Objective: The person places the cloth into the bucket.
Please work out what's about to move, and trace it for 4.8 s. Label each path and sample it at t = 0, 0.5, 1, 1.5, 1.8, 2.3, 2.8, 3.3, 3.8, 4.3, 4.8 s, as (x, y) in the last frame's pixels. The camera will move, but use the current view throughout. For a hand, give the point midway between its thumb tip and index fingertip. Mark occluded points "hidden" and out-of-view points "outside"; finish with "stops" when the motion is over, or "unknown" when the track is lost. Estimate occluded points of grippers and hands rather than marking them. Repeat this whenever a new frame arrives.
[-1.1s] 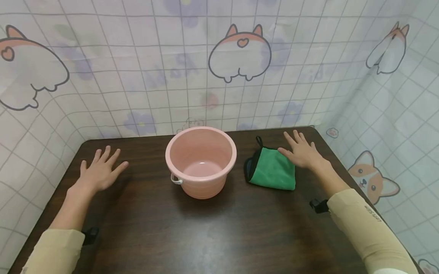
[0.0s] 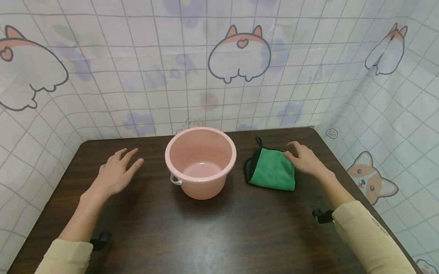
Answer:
green cloth with black trim: (271, 169) (271, 169) (271, 169) (270, 167) (269, 167) (268, 168) (269, 167) (268, 168) (265, 167) (263, 162) (260, 154)
left hand: (143, 153) (153, 150) (161, 148) (167, 148) (168, 148) (170, 148) stops
right hand: (282, 148) (283, 155) (283, 158) (282, 156) (279, 156) (278, 160) (282, 157) (274, 163) (271, 161) (267, 154) (264, 143)

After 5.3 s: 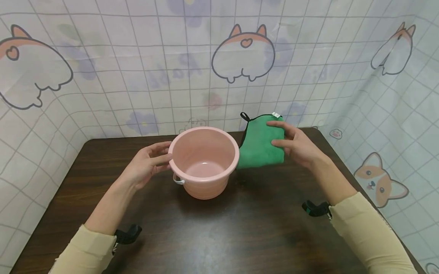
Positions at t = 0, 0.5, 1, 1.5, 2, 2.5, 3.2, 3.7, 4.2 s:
green cloth with black trim: (262, 143) (262, 132) (262, 120) (251, 114) (235, 121) (225, 139) (218, 149) (213, 151) (207, 155)
right hand: (267, 133) (267, 121) (269, 111) (261, 105) (243, 111) (230, 127) (221, 137) (213, 140) (206, 146)

